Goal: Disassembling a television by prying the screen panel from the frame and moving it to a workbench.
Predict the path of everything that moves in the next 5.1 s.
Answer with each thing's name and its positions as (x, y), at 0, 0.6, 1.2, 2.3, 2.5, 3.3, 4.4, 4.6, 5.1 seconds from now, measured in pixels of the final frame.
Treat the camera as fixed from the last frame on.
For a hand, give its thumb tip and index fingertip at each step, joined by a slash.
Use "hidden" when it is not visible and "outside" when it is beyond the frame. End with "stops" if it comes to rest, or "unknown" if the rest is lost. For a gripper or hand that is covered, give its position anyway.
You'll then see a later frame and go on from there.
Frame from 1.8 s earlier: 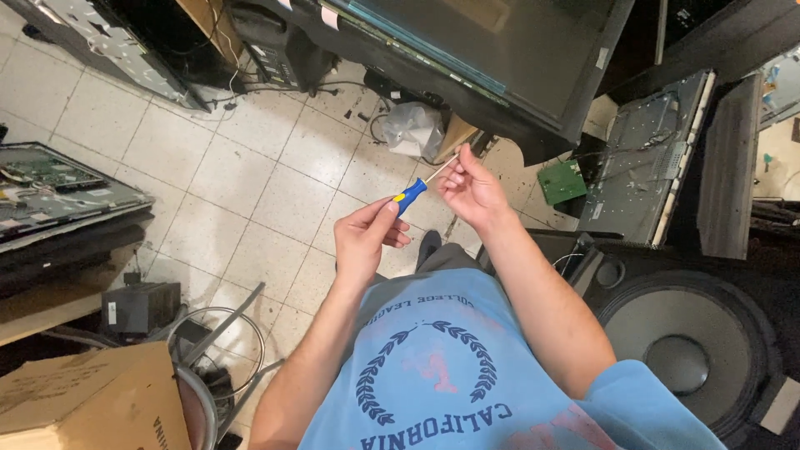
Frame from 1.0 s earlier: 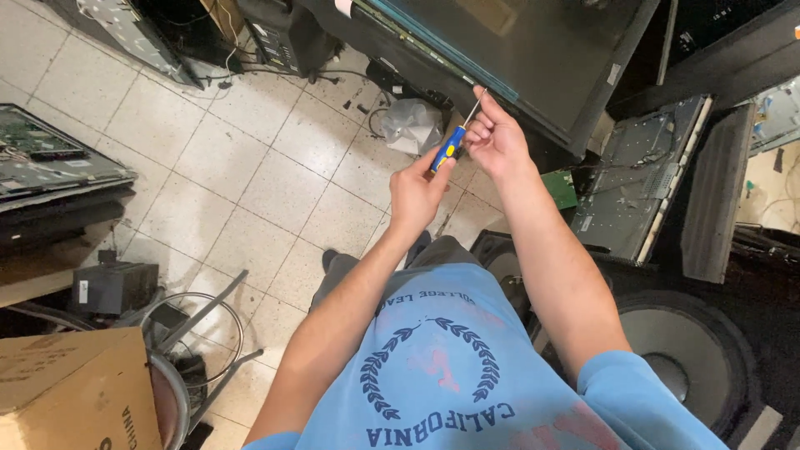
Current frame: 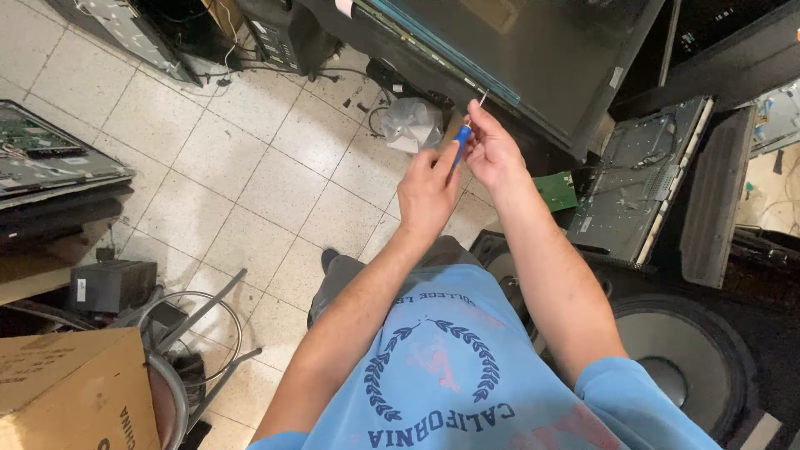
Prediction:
blue and yellow screwdriver: (465, 130) (463, 130) (461, 135) (460, 136) (455, 129) (458, 134) (453, 188) (451, 222) (455, 232)
left hand: (455, 164)/(455, 142) (451, 149)/(452, 154) (437, 147)/(449, 168) (436, 151)/(456, 163) (444, 147)/(441, 144) (433, 142)/(459, 158) (446, 194)/(438, 196) (440, 230)/(436, 228) (441, 240)/(439, 237)
right hand: (471, 103)/(470, 108) (478, 99)/(468, 99) (477, 100)/(470, 99) (476, 101)/(466, 103) (486, 132)/(474, 122) (463, 226)/(465, 220) (477, 214)/(471, 210) (486, 209)/(484, 206) (497, 208)/(491, 205)

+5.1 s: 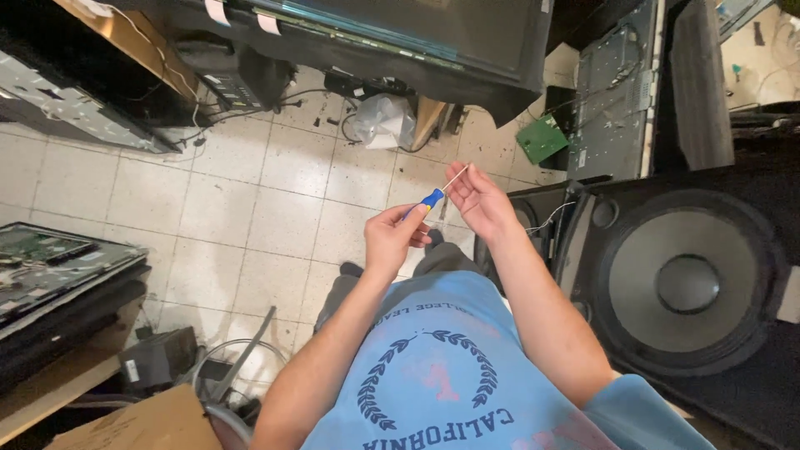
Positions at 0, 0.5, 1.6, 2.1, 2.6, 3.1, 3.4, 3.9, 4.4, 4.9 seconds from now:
blue and yellow screwdriver: (435, 196) (478, 172) (496, 132) (494, 129) (494, 127) (488, 129) (501, 130) stops
left hand: (424, 207)/(423, 207) (469, 186)/(464, 186) (507, 152)/(497, 147) (484, 140)/(500, 151) (495, 138)/(497, 147) (465, 144)/(489, 148) (486, 141)/(504, 148) (512, 142)/(502, 143) (477, 148)/(509, 151) (521, 146)/(473, 134)
right hand: (471, 164)/(465, 163) (502, 129)/(494, 130) (506, 90)/(499, 84) (501, 92)/(497, 87) (503, 90)/(498, 85) (514, 71)/(512, 77) (514, 72)/(511, 76) (498, 92)/(496, 98) (502, 86)/(492, 88) (501, 90)/(496, 94)

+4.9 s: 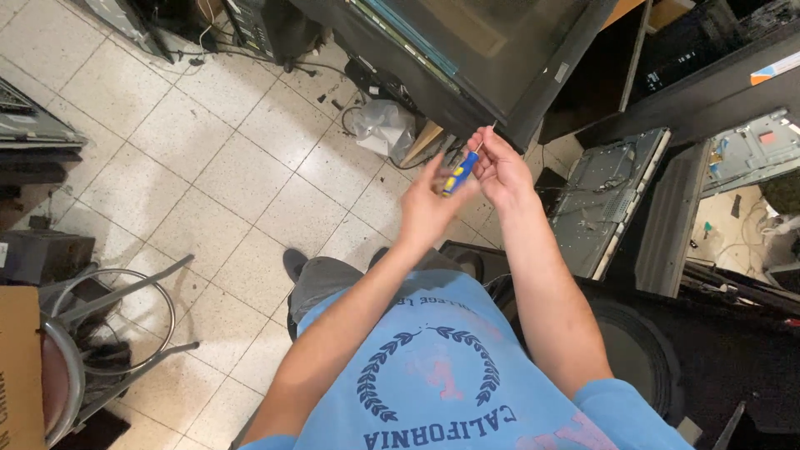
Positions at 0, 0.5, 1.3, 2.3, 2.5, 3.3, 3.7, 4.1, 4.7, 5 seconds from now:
left hand: (477, 183)/(441, 155) (470, 190)/(463, 156) (424, 162)/(450, 193) (460, 191)/(449, 177) (464, 189)/(453, 177) (473, 194)/(457, 176) (465, 166)/(458, 162) (467, 162)/(471, 154) (471, 165)/(468, 156) (484, 158)/(475, 140)
right hand: (486, 128)/(481, 131) (481, 126)/(478, 136) (484, 133)/(478, 132) (488, 131)/(483, 124) (491, 130)/(486, 124) (480, 129)/(481, 125) (487, 130)/(484, 132) (506, 112)/(500, 120) (503, 111)/(499, 122) (480, 136)/(478, 139)

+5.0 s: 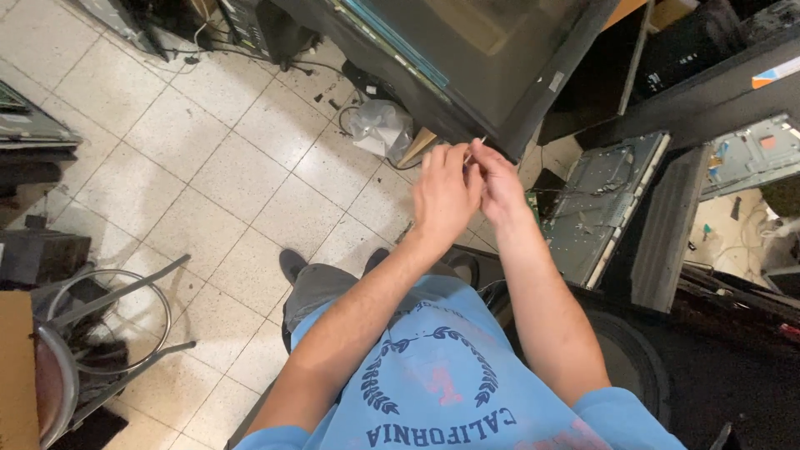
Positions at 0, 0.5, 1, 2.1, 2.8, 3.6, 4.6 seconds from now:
blue and yellow screwdriver: (469, 157) (456, 171) (457, 164) (462, 173) (458, 169) (462, 172) (464, 168)
left hand: (476, 170)/(467, 151) (453, 197)/(437, 179) (439, 197)/(445, 168) (442, 185)/(453, 205) (452, 197)/(449, 173) (463, 190)/(458, 184) (468, 171)/(469, 183)
right hand: (474, 144)/(472, 146) (478, 143)/(469, 137) (480, 141)/(471, 132) (484, 142)/(475, 129) (484, 140)/(474, 127) (506, 117)/(500, 122) (504, 118)/(500, 125)

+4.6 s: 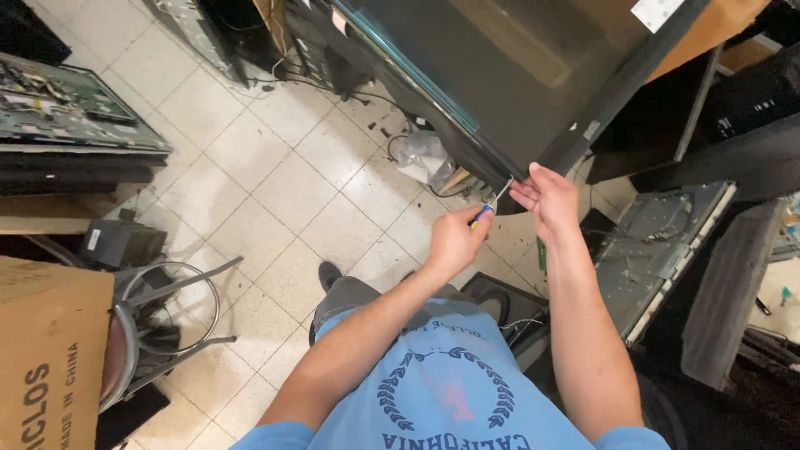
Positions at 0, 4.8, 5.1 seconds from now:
large flat-screen television: (519, 56) outside outside
right hand: (533, 164)/(529, 169) outside outside

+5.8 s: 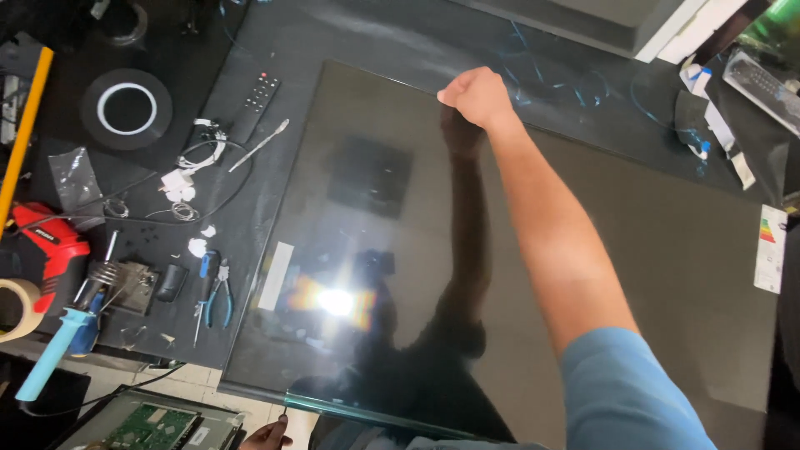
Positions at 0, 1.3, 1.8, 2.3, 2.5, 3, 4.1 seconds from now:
blue and yellow screwdriver: (281, 424) hidden hidden hidden outside (227, 222) (196, 249)
large flat-screen television: (512, 288) (524, 293) (532, 298) (528, 278) (529, 271) stops
right hand: (440, 95)/(448, 99) (362, 66)/(374, 74) (335, 57)/(353, 64) (335, 45)/(347, 65) (409, 155)/(403, 175) outside outside

